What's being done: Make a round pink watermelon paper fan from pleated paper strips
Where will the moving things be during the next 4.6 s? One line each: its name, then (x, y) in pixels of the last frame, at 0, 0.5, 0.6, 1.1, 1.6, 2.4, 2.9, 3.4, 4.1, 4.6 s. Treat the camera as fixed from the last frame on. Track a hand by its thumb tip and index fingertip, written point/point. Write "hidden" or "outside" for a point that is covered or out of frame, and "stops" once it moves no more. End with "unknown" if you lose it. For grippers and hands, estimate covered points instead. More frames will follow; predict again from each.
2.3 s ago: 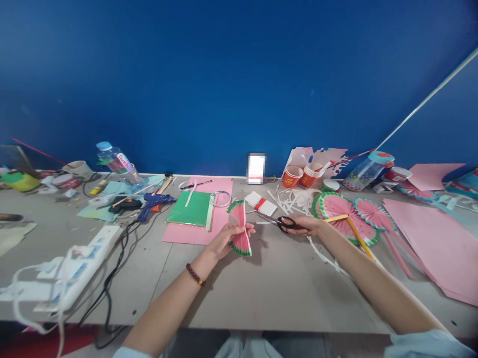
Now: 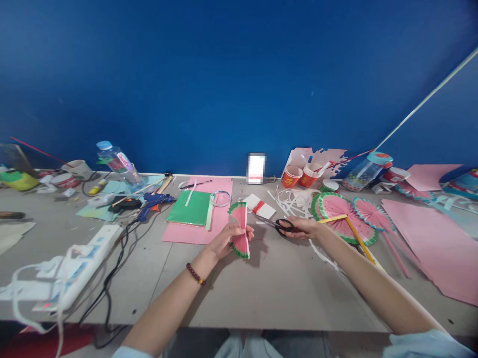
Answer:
black-handled scissors: (276, 225) (275, 225) (275, 225) (275, 225) (272, 225) (268, 225) (264, 226) stops
left hand: (245, 231)/(251, 232) (245, 231)/(251, 233) (244, 232)/(251, 233) (247, 237)/(250, 239) (244, 234)/(244, 239) (238, 229)/(244, 230) stops

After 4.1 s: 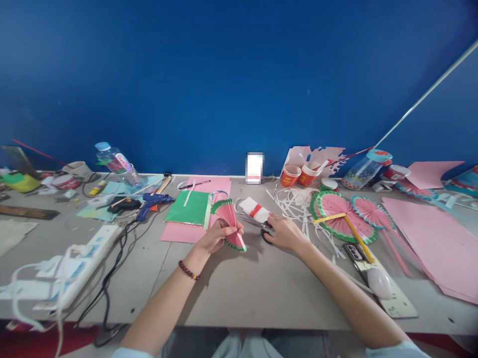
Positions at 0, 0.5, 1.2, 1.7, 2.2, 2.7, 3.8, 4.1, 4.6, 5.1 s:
black-handled scissors: (261, 227) (262, 226) (275, 206) (257, 210) (282, 206) (279, 210) stops
left hand: (237, 229)/(240, 230) (236, 229)/(239, 230) (232, 228)/(236, 230) (234, 228)/(238, 228) (235, 227)/(242, 227) (231, 221)/(239, 225) (234, 226)/(238, 235) (236, 227)/(240, 234) (234, 214)/(242, 219) (240, 220)/(243, 221)
right hand: (267, 233)/(268, 225) (267, 231)/(268, 226) (275, 213)/(275, 214) (263, 215)/(262, 209) (286, 210)/(291, 213) (280, 215)/(281, 215) (242, 216)/(241, 215) (252, 202)/(249, 202) (255, 209)/(252, 215) (248, 222)/(249, 231)

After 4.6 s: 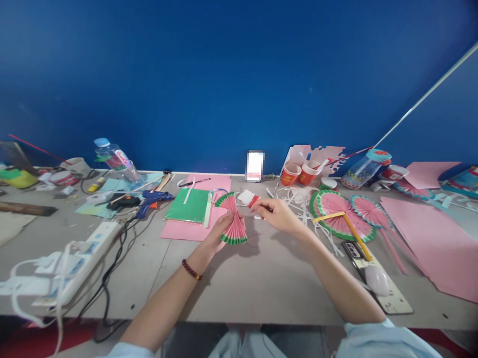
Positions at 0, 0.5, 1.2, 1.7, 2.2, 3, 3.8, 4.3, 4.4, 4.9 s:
left hand: (234, 212)/(242, 217) (240, 217)/(243, 219) (239, 217)/(239, 218) (238, 216)/(238, 218) (239, 216)/(237, 220) (238, 215)/(239, 217) (242, 219)/(243, 214) (240, 217)/(241, 216) stops
right hand: (256, 207)/(252, 212) (248, 219)/(250, 228) (244, 217)/(251, 228) (242, 216)/(246, 227) (243, 215)/(250, 225) (242, 214)/(250, 226) (243, 213)/(247, 220) (241, 214)/(248, 221) stops

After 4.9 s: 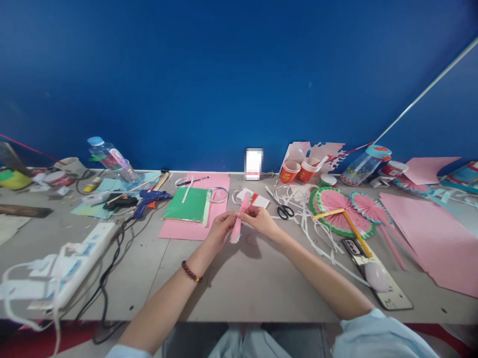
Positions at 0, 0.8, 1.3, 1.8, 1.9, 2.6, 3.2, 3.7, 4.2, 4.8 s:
pleated pink paper piece with green edges: (240, 217) (239, 215) (234, 214) (251, 234) (253, 235) (244, 230) (243, 219) (236, 213) (236, 213) (256, 241)
left hand: (237, 214)/(239, 218) (237, 214)/(239, 216) (235, 213)/(237, 215) (251, 233)/(253, 236) (254, 236)/(254, 236) (248, 226)/(248, 223) (243, 219)/(240, 219) (235, 214)/(237, 215) (235, 213)/(235, 213) (256, 241)/(255, 241)
right hand: (237, 214)/(247, 220) (240, 214)/(243, 220) (245, 219)/(245, 222) (253, 221)/(253, 222) (254, 221)/(255, 223) (258, 226)/(252, 232) (256, 225)/(253, 230) (251, 220)/(248, 224) (253, 217)/(249, 220) (255, 227)/(257, 228)

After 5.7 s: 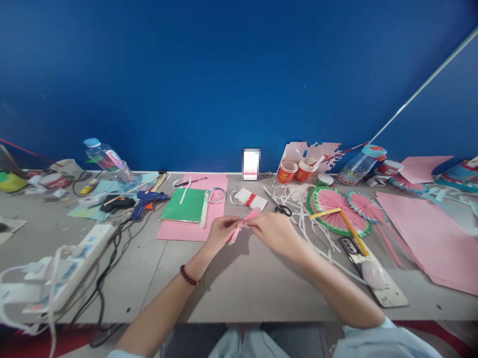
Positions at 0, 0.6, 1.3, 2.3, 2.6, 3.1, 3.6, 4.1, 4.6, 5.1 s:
pleated pink paper piece with green edges: (242, 224) (234, 214) (243, 227) (243, 226) (240, 217) (236, 217) (249, 236) (243, 238) (237, 219) (239, 221)
left hand: (243, 222)/(245, 223) (233, 214)/(234, 213) (244, 227)/(244, 227) (245, 224)/(244, 225) (239, 219)/(239, 217) (236, 217)/(237, 217) (247, 234)/(247, 236) (249, 233)/(248, 234) (238, 219)/(238, 219) (240, 219)/(240, 219)
right hand: (256, 224)/(251, 228) (254, 218)/(252, 223) (253, 223)/(250, 225) (254, 234)/(246, 236) (256, 236)/(244, 230) (259, 226)/(249, 226) (253, 224)/(252, 229) stops

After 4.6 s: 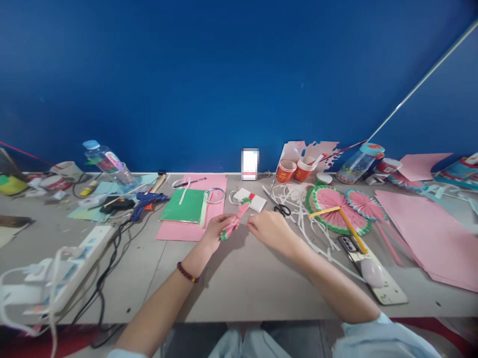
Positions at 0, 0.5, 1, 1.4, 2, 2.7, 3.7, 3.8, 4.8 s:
pleated pink paper piece with green edges: (236, 219) (238, 221) (244, 232) (247, 240) (240, 238) (236, 219) (249, 244) (250, 244) (235, 219)
left hand: (237, 219)/(237, 218) (239, 219)/(239, 219) (243, 230)/(243, 232) (248, 239)/(248, 241) (248, 232)/(246, 233) (237, 218)/(237, 217) (250, 243)/(250, 243) (251, 243)/(250, 243) (237, 218)/(236, 216)
right hand: (251, 223)/(255, 229) (252, 223)/(251, 228) (251, 228)/(250, 230) (252, 231)/(254, 233) (249, 227)/(252, 233) (251, 219)/(251, 225) (254, 230)/(254, 232) (255, 231)/(255, 233) (241, 225)/(241, 229)

